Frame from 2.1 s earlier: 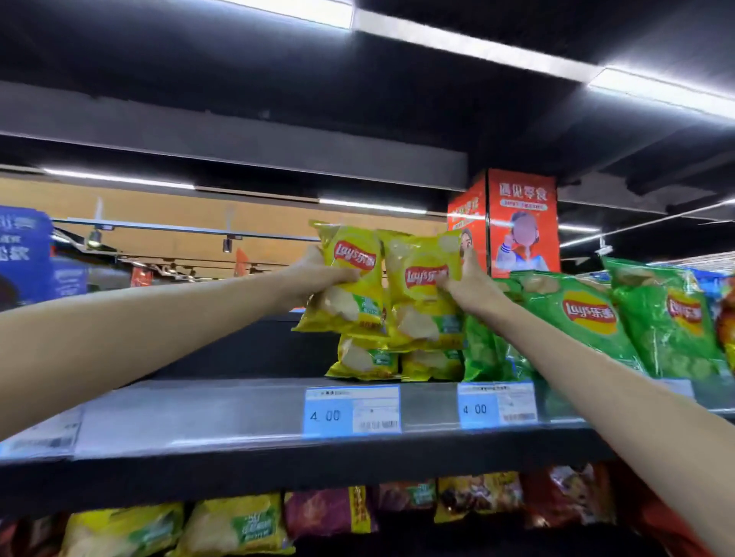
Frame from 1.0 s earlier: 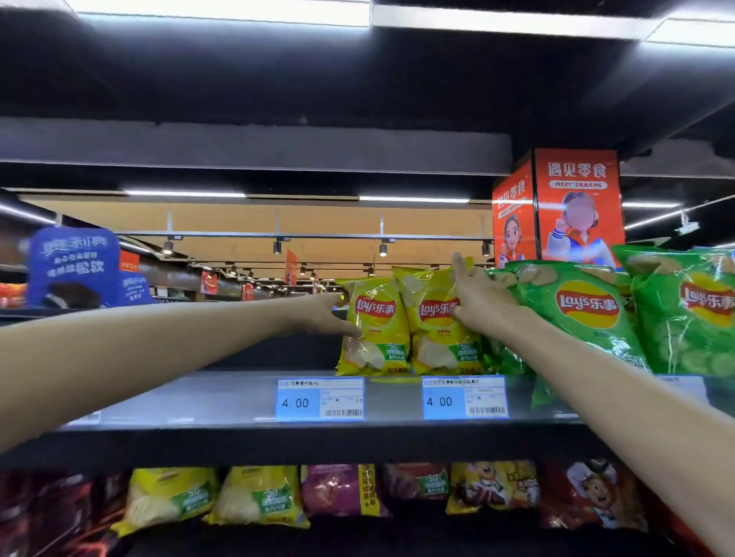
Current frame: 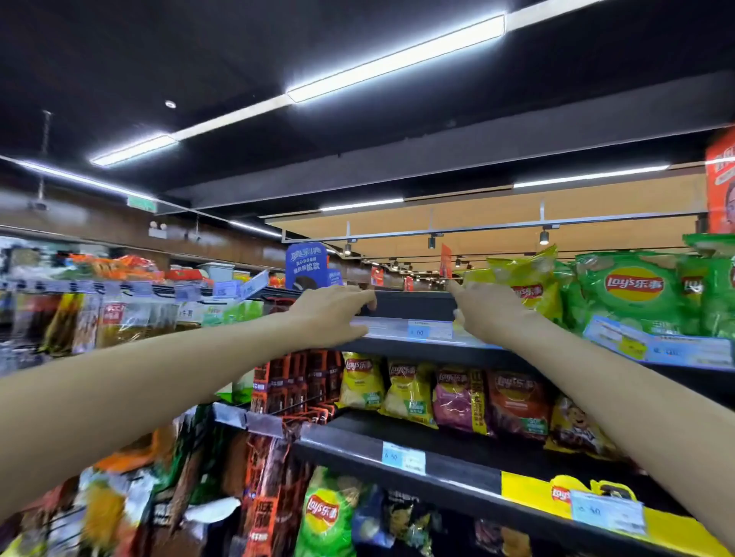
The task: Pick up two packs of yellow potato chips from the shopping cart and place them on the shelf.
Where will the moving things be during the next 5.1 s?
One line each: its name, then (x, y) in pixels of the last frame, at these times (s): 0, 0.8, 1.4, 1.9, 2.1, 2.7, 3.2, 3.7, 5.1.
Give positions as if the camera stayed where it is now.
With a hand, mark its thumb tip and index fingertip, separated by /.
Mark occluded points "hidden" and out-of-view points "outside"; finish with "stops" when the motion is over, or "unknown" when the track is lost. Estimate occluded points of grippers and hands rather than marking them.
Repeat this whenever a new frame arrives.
left hand: (365, 324)/(369, 303) outside outside outside outside outside outside outside outside
right hand: (455, 308)/(444, 283) outside outside outside outside outside outside outside outside

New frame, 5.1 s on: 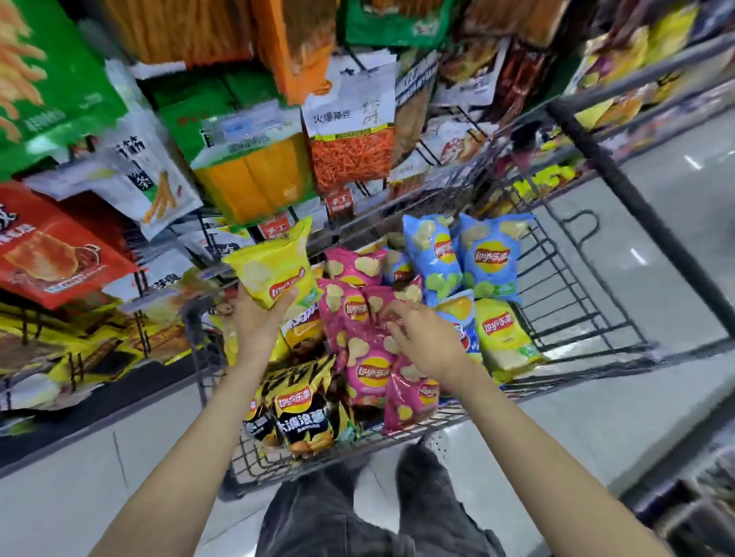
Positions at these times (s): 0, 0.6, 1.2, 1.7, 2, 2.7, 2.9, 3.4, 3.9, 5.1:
yellow Lay's chip bag: (277, 276) (487, 286) (496, 292) (470, 267) (490, 244) (656, 239) outside outside outside outside
yellow Lay's chip bag: (505, 338) (505, 338) (502, 332) (497, 344) (511, 340) outside outside outside outside outside
left hand: (296, 288)/(257, 278) (509, 305)/(466, 280) (513, 309)/(474, 288) (480, 282)/(452, 263) (499, 257)/(467, 232) (695, 255)/(620, 214) outside outside outside outside
right hand: (390, 320)/(388, 308) (540, 329)/(542, 328) (508, 326)/(518, 320) (486, 328)/(490, 337) (502, 320)/(517, 320) outside outside outside outside outside

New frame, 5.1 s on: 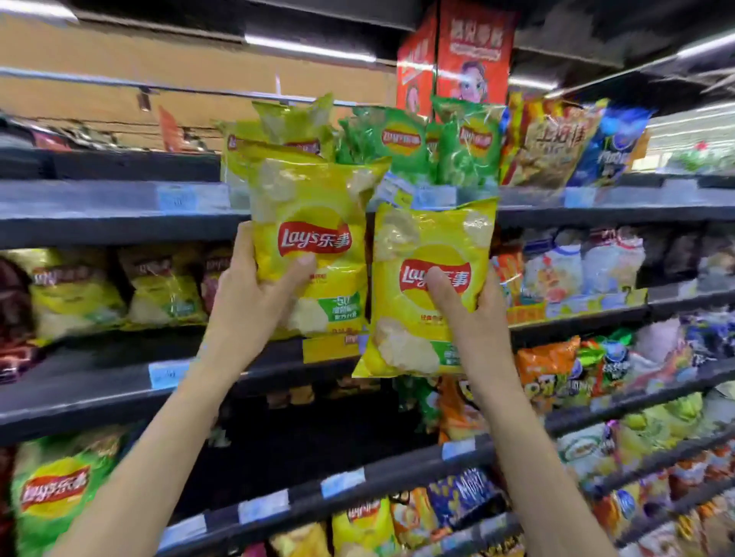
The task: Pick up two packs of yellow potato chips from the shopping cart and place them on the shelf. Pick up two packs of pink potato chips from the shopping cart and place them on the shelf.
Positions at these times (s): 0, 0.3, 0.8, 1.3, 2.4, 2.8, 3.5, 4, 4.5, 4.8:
yellow Lay's chip bag: (311, 243) (257, 61) (228, 106) (251, 154) (274, 144) (274, 144) hidden hidden hidden hidden
yellow Lay's chip bag: (428, 289) (372, 137) (315, 115) (322, 152) (355, 138) hidden hidden hidden hidden hidden
left hand: (310, 246)/(281, 217) (247, 70)/(228, 45) (232, 93)/(214, 89) (251, 155)/(241, 153) (147, 213)/(139, 198) outside unknown
right hand: (430, 263)/(451, 234) (377, 95)/(405, 91) (306, 88)/(321, 90) (307, 134)/(348, 89) (221, 232)/(210, 222) outside unknown

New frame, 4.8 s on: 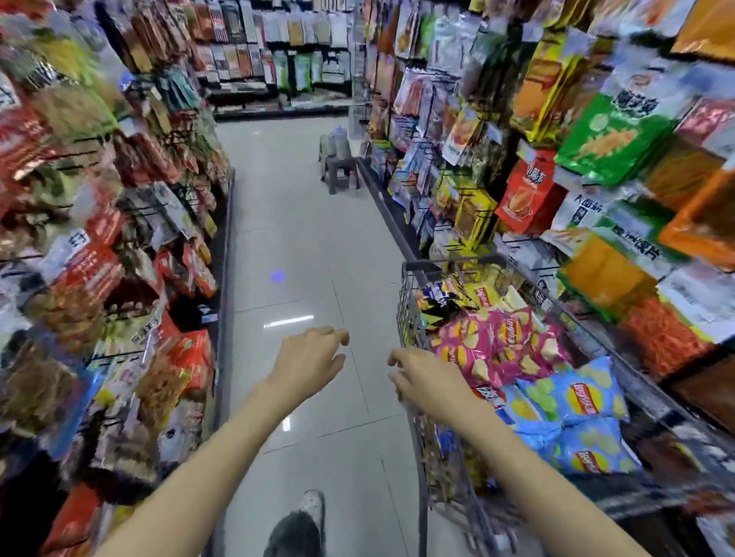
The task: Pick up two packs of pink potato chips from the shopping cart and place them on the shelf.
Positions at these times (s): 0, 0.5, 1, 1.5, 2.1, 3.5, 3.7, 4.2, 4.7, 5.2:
pink Lay's chip bag: hidden (454, 361) (454, 361) (454, 361) (465, 372) (481, 261) (497, 270) (528, 341) outside hidden
pink Lay's chip bag: hidden hidden (467, 334) (467, 334) (467, 334) (471, 334) (488, 328) (457, 391) outside hidden
left hand: (345, 345)/(347, 334) (423, 282)/(425, 280) (489, 283)/(492, 284) (459, 321)/(474, 322) (449, 360)/(475, 345) (470, 250)/(492, 243) (485, 258)/(508, 251) (494, 321)/(538, 319) (403, 541)/outside unknown
right hand: (395, 362)/(394, 354) (461, 320)/(465, 319) (525, 304)/(528, 308) (489, 353)/(495, 362) (472, 381)/(476, 388) (463, 324)/(476, 351) (480, 318)/(490, 336) (447, 372)/(456, 422) outside unknown

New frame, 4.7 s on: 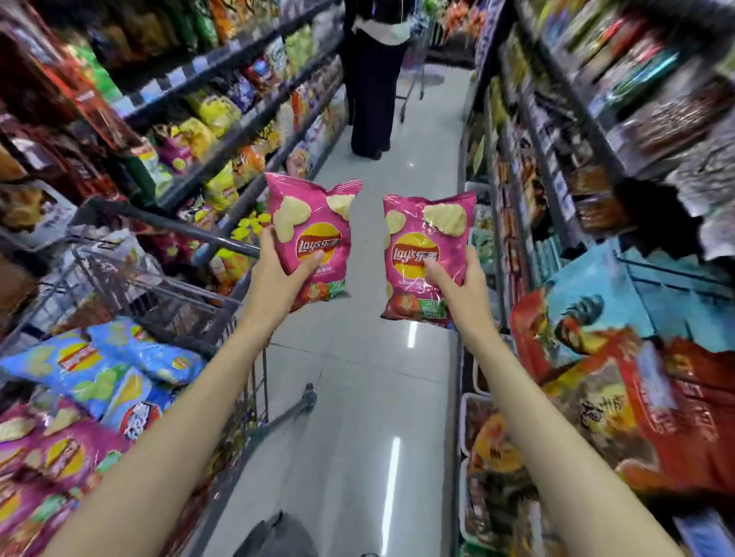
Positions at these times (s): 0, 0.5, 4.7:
pink Lay's chip bag: (312, 240) (350, 59) outside
pink Lay's chip bag: (424, 258) (427, 94) outside
left hand: (319, 255)/(287, 232) (355, 59)/(330, 39) outside
right hand: (427, 257)/(440, 242) (433, 75)/(442, 70) outside

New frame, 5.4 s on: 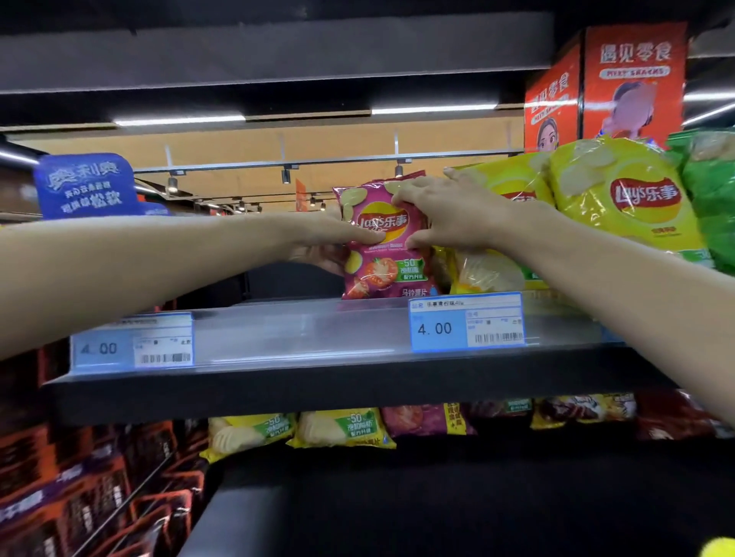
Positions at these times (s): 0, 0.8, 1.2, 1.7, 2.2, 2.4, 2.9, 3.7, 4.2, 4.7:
left hand: (379, 236)/(364, 232) (303, 238)/(301, 210) (171, 433)/(189, 362) unknown
right hand: (401, 243)/(391, 193) (374, 219)/(381, 216) (327, 396)/(327, 348) unknown

